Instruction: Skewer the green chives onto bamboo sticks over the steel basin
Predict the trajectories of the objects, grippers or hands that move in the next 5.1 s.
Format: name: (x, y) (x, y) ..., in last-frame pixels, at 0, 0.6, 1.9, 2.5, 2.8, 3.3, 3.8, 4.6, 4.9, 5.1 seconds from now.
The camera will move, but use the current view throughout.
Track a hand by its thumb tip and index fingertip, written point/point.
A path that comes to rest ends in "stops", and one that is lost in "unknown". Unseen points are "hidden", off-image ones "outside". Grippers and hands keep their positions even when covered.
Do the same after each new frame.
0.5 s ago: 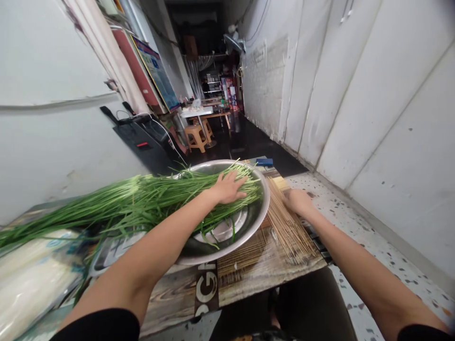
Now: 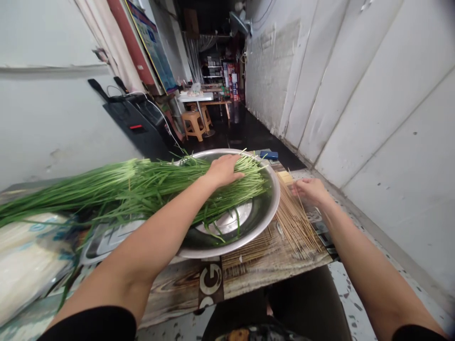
round steel basin: (223, 206) (223, 206) (223, 206) (216, 213) stops
loose bunch of green chives: (196, 185) (193, 183) (193, 183) (183, 187) (186, 183) (183, 183) (184, 180) (186, 180) stops
thin bamboo skewer: (299, 198) (288, 162) (261, 164) (259, 169) (262, 168) (273, 185) (273, 179) (289, 195) (269, 184) (272, 189)
left hand: (243, 174)/(241, 159) (241, 178)/(238, 161) (243, 172)/(244, 167) (238, 176)/(240, 174) (229, 163)/(228, 159) (230, 160)/(230, 154) (243, 163)/(247, 167) (237, 168)/(238, 171) (236, 158)/(237, 152) (235, 160)/(239, 161)
right hand: (293, 185)/(294, 187) (284, 161)/(287, 158) (256, 165)/(250, 161) (250, 168)/(242, 167) (251, 163)/(246, 161) (251, 161)/(245, 160) (255, 163)/(248, 160) (254, 171)/(245, 170) stops

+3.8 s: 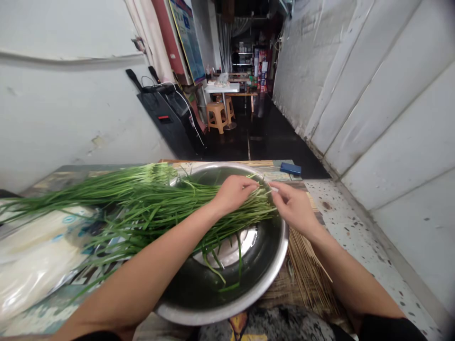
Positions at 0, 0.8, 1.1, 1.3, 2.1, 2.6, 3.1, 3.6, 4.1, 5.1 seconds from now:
thin bamboo skewer: (291, 216) (308, 243) (286, 222) (288, 228) (291, 242) (291, 242) (292, 243) (291, 237) (289, 234) (288, 232)
left hand: (259, 188)/(263, 191) (252, 191)/(253, 194) (252, 183)/(254, 172) (251, 184)/(255, 181) (253, 186)/(253, 187) (253, 185)/(253, 187) (253, 187)/(254, 185) (263, 195)/(269, 194) (252, 197)/(248, 194) (248, 184)/(252, 181)
right hand: (273, 192)/(266, 185) (270, 202)/(260, 196) (266, 201)/(258, 191) (267, 200)/(259, 191) (266, 201)/(256, 192) (266, 200)/(256, 192) (266, 201)/(257, 193) (268, 194)/(267, 205) (265, 199)/(264, 205) (266, 199)/(263, 207)

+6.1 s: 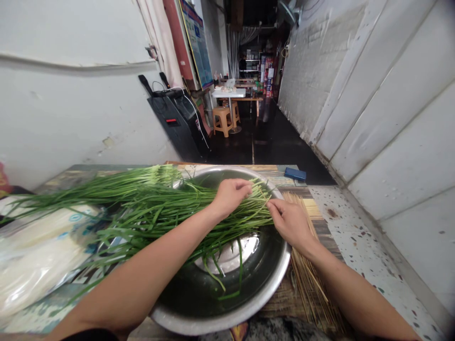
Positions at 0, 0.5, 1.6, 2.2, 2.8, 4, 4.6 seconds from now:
left hand: (252, 188)/(255, 186) (252, 188)/(255, 186) (255, 191)/(259, 189) (256, 195)/(259, 192) (254, 196)/(251, 197) (255, 190)/(254, 187) (255, 189)/(254, 188)
right hand: (270, 203)/(267, 213) (270, 203)/(267, 214) (271, 203)/(269, 213) (273, 201)/(277, 214) (271, 202)/(273, 214) stops

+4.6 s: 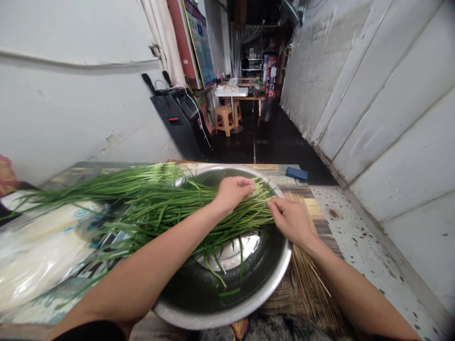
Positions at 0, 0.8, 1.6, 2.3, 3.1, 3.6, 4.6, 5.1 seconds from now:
left hand: (256, 188)/(255, 186) (258, 189)/(257, 187) (254, 196)/(250, 192) (249, 185)/(250, 189) (256, 185)/(257, 190) (256, 184)/(256, 190) (262, 192)/(264, 193) (253, 197)/(251, 192)

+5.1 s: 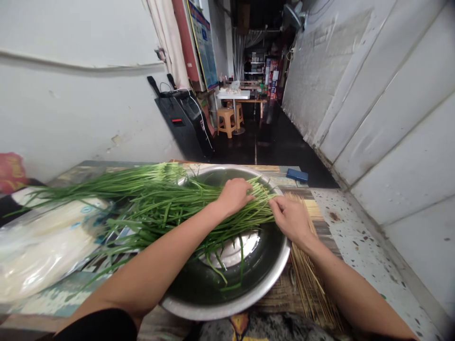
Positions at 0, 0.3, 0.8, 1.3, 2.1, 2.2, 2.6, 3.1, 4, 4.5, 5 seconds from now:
left hand: (254, 197)/(251, 192) (249, 200)/(248, 199) (251, 198)/(250, 197) (252, 187)/(256, 187) (253, 187)/(257, 189) (253, 188)/(257, 189) (255, 189)/(259, 187) (259, 191)/(266, 194) (253, 186)/(254, 192) (253, 200)/(253, 199) (258, 198)/(258, 197)

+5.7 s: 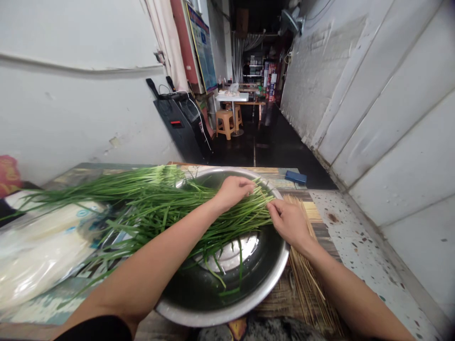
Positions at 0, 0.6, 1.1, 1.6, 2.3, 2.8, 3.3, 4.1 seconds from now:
left hand: (254, 188)/(257, 190) (255, 190)/(258, 188) (255, 190)/(259, 190) (255, 191)/(259, 188) (257, 194)/(263, 193) (260, 197)/(265, 197) (253, 190)/(256, 190) (250, 193)/(256, 188)

